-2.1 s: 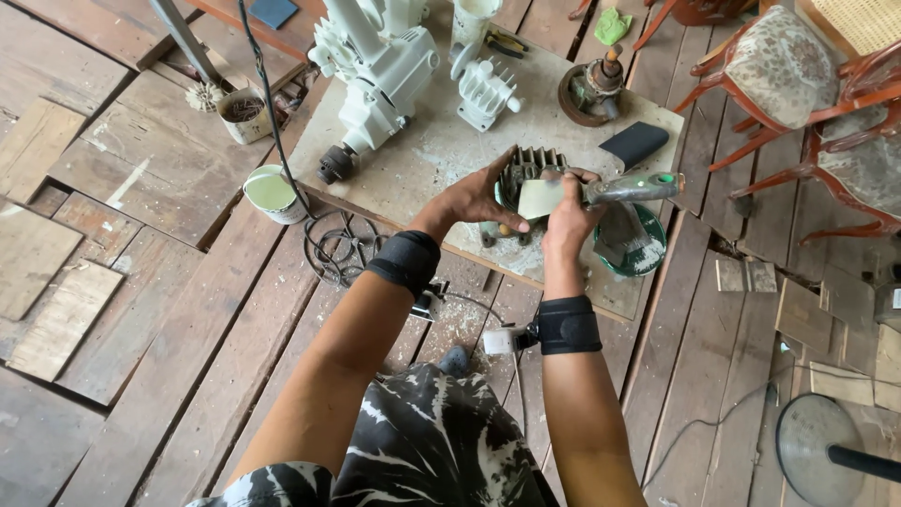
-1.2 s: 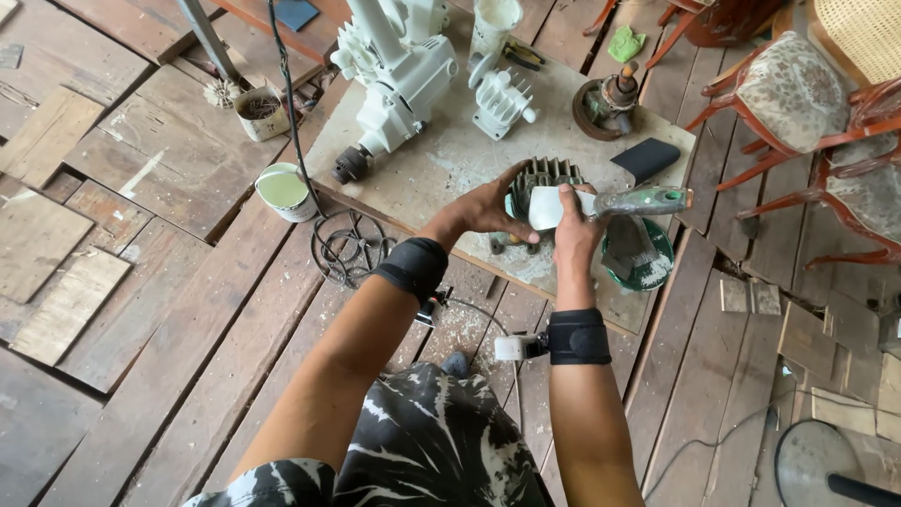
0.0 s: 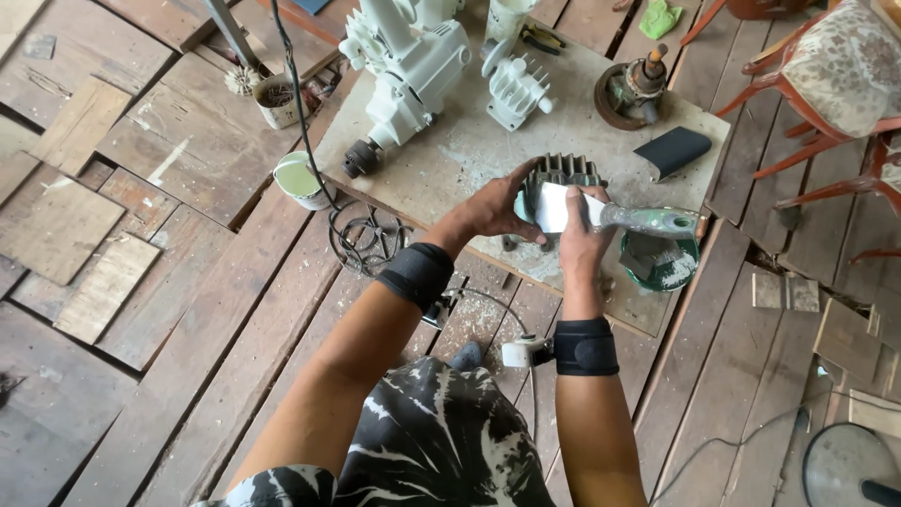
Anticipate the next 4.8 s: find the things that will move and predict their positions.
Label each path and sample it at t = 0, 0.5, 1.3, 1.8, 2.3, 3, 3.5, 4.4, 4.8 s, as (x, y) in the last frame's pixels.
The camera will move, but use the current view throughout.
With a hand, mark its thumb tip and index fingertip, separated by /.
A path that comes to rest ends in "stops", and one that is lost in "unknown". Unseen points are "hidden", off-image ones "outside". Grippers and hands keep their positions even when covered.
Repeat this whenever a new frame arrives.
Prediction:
putty knife with green-grey handle: (615, 215) (622, 217) (619, 218) (654, 240) (674, 260) (655, 172) (648, 156) (659, 164) (696, 198)
green finned compressor pump: (548, 194) (554, 198) (555, 195) (560, 202) (550, 212) (555, 207) (560, 202) stops
left hand: (542, 247)/(538, 154) (547, 247)/(545, 157) (543, 249)/(540, 156) (537, 237)/(550, 160) (536, 181)/(530, 179) (578, 241)/(536, 149) (592, 232)/(541, 147) (584, 231)/(545, 149) (559, 239)/(566, 140)
right hand: (573, 191)/(571, 198) (581, 192)/(580, 196) (575, 194)/(574, 199) (629, 211)/(628, 210) (649, 229)/(652, 229) (611, 172)/(609, 174) (605, 168)/(603, 174) (612, 173)/(611, 175) (657, 179)/(665, 176)

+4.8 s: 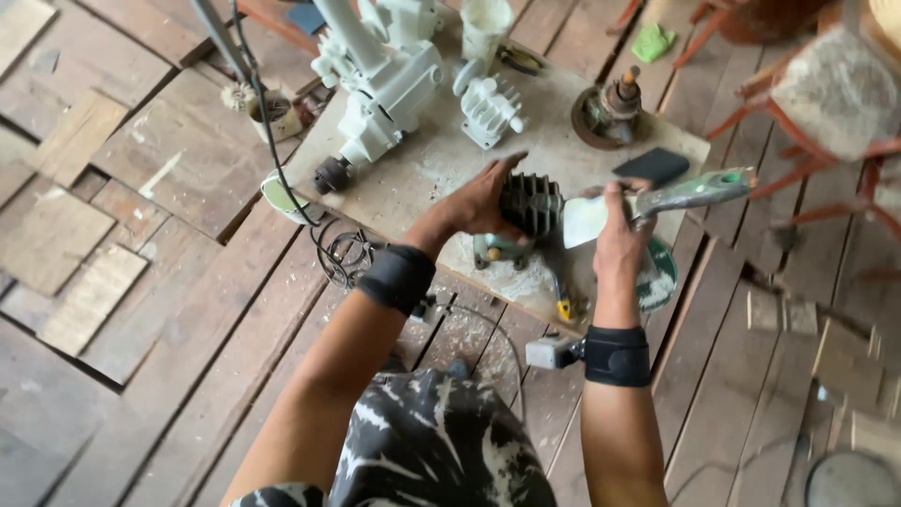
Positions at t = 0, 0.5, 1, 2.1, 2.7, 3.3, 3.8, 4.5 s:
putty knife with green-grey handle: (648, 204) (653, 269) (644, 272) (633, 224) (599, 211) (575, 221) (590, 224) (587, 217)
green finned compressor pump: (522, 213) (492, 227) (505, 212) (495, 205) (497, 220) (490, 227) (487, 215) (489, 216)
left hand: (520, 247)/(523, 150) (475, 248)/(549, 208) (509, 231)/(539, 160) (514, 223)/(471, 177) (497, 262)/(488, 180) (504, 254)/(504, 180) (504, 251)/(502, 171) (501, 255)/(500, 173)
right hand: (609, 186)/(618, 184) (632, 241)/(645, 246) (637, 247)/(636, 247) (623, 203)/(627, 197) (590, 182)/(633, 174) (547, 195)/(559, 201) (576, 198)/(598, 224) (570, 191)/(581, 202)

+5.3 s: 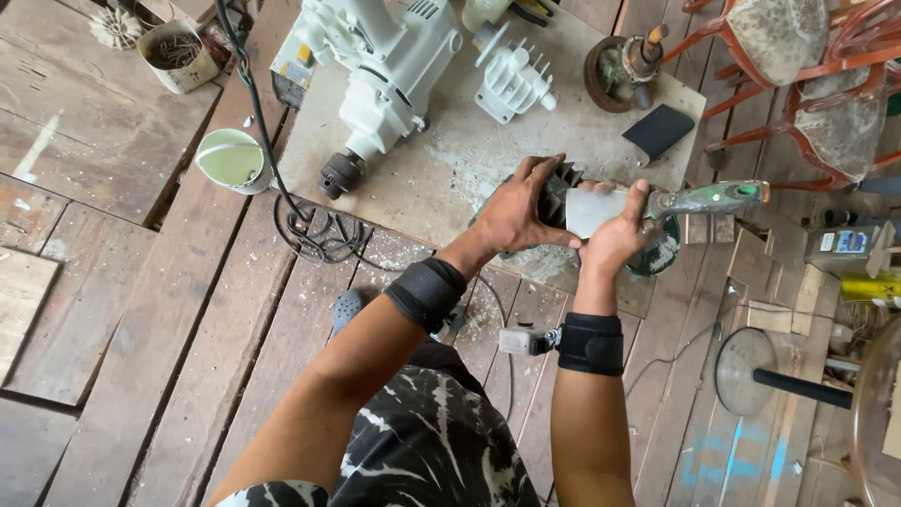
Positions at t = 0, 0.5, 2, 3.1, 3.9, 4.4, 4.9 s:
right hand: (643, 182)/(630, 184) (650, 185)/(653, 185) (639, 186)/(643, 187) (630, 189)/(637, 190) (631, 190)/(650, 190) stops

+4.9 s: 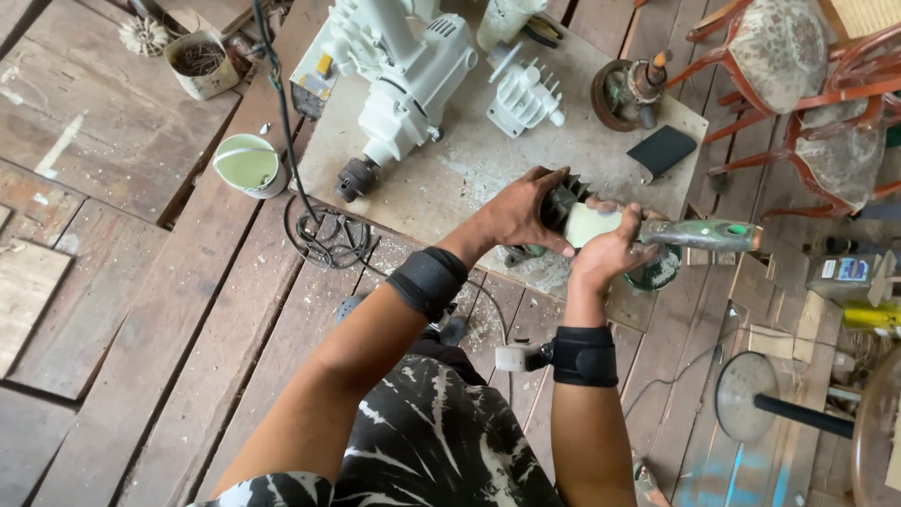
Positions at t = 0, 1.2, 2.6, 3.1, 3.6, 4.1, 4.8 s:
left hand: (568, 261)/(564, 167) (568, 258)/(566, 167) (564, 255)/(566, 167) (566, 249)/(567, 169) (557, 260)/(561, 164) (555, 255)/(564, 168) (551, 249)/(566, 165)
right hand: (632, 204)/(646, 205) (629, 207)/(644, 210) (629, 198)/(637, 196) (634, 199)/(655, 205) (625, 204)/(637, 201) (628, 204)/(638, 204) (625, 210)/(627, 210)

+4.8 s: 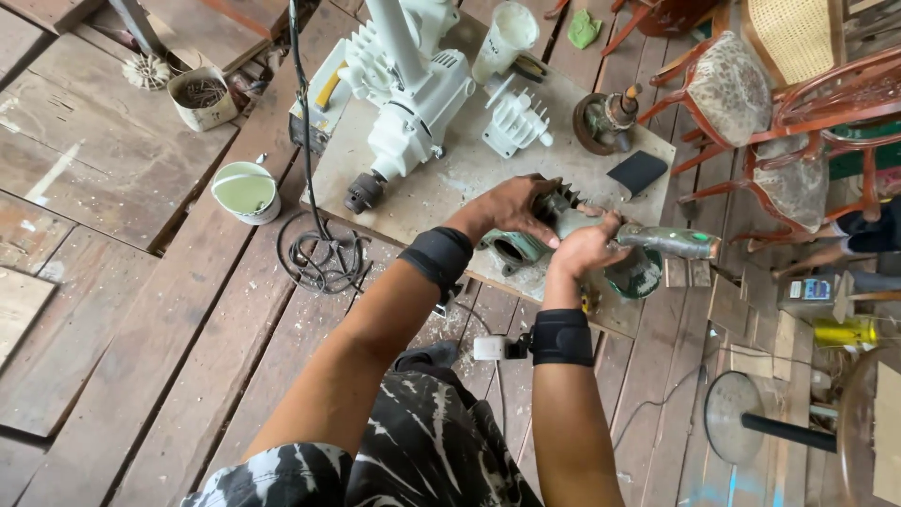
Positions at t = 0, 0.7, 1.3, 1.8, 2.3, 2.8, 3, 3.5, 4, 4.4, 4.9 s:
putty knife with green-grey handle: (626, 235) (625, 232) (620, 236) (624, 233) (622, 241) (625, 237) (631, 234) (636, 220) (626, 232) stops
right hand: (614, 214)/(616, 214) (612, 210)/(616, 206) (610, 214)/(612, 210) (610, 212)/(629, 209) (610, 218)/(617, 214) (610, 212)/(624, 213) (618, 207)/(628, 208) (614, 198)/(625, 198) (614, 207)/(625, 208) stops

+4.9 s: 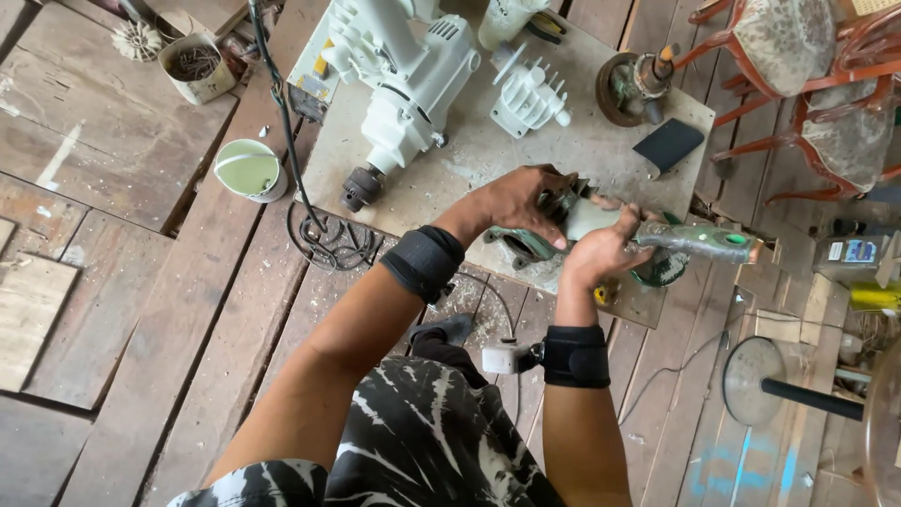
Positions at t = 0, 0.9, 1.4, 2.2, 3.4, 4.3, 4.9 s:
putty knife with green-grey handle: (649, 234) (635, 231) (634, 248) (629, 260) (625, 260) (627, 252) (640, 247)
right hand: (630, 208)/(644, 210) (624, 208)/(637, 199) (619, 217)/(621, 223) (616, 225)/(609, 233) (621, 243)/(616, 249) (621, 235)/(618, 244) (645, 225)/(636, 231)

